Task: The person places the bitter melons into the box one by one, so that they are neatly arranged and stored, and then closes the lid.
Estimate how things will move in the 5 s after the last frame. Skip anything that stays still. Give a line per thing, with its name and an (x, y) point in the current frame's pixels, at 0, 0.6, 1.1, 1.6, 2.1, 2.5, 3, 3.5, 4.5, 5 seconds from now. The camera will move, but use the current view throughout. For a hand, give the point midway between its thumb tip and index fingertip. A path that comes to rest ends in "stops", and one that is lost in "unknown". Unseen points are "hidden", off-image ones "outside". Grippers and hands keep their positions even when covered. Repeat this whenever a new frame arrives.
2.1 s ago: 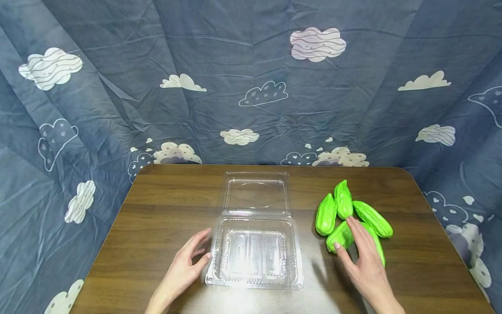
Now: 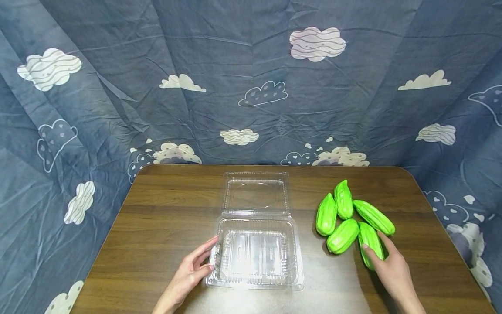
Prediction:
green bitter melon: (370, 244) (371, 246) (359, 242) (336, 239) (317, 237) (305, 237) (284, 242) (264, 248) (239, 249) (233, 250)
right hand: (378, 237) (378, 239) (367, 235) (344, 233) (327, 231) (314, 231) (293, 237) (273, 244) (251, 241) (245, 242)

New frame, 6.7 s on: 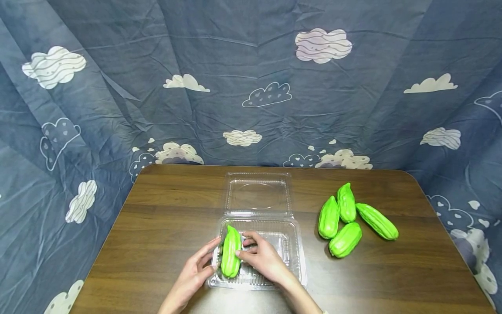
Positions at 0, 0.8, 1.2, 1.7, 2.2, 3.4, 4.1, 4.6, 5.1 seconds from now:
right hand: (247, 242) (267, 241) (289, 238) (313, 236) (339, 237) (383, 221) (386, 213) (381, 215) (382, 220)

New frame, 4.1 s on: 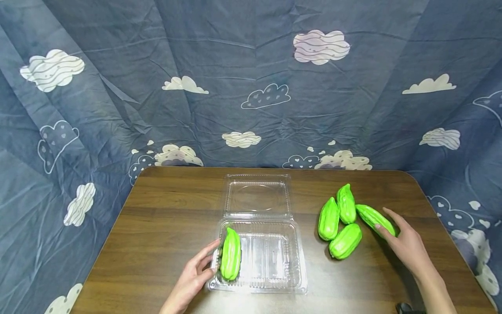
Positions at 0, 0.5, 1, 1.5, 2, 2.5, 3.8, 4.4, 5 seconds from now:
green bitter melon: (376, 222) (376, 221) (377, 225) (377, 226) (363, 230) (342, 234) (304, 241) (282, 245) (262, 247)
right hand: (386, 214) (381, 216) (383, 222) (384, 222) (369, 226) (350, 230) (312, 238) (291, 242) (272, 242)

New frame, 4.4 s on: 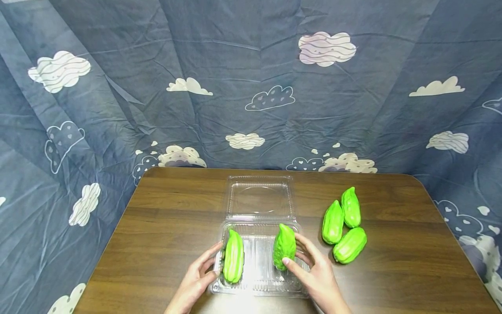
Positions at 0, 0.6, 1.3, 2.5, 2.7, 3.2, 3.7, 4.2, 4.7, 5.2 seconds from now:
green bitter melon: (285, 248) (265, 249) (254, 253) (252, 256) stops
right hand: (294, 245) (275, 244) (264, 244) (260, 247) (260, 246) (268, 244) (277, 252) (304, 250) (331, 249) (354, 247)

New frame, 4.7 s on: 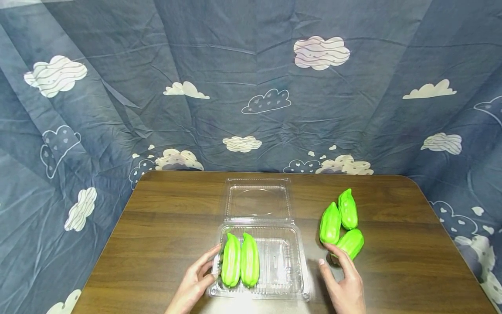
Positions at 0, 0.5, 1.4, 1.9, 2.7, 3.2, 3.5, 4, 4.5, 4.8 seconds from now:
green bitter melon: (348, 246) (348, 246) (347, 248) (347, 246) (347, 251) (341, 245) (332, 244) (315, 246) (299, 249) (292, 251)
right hand: (329, 251) (351, 248) (359, 242) (358, 242) (362, 250) (356, 245) (345, 242) (330, 244) (314, 247) (306, 250)

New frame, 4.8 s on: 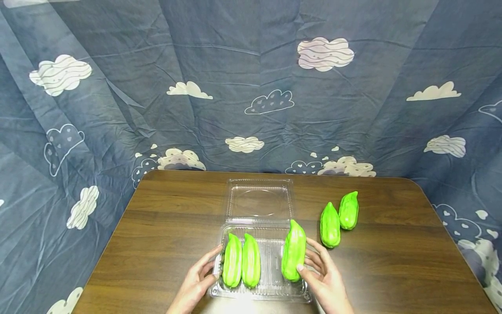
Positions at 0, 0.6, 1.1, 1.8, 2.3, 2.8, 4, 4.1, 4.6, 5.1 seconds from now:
green bitter melon: (294, 252) (276, 255) (270, 256) stops
right hand: (308, 251) (288, 252) (280, 251) (279, 251) (278, 251) (279, 252) (279, 246) (279, 244) (303, 240) (329, 232)

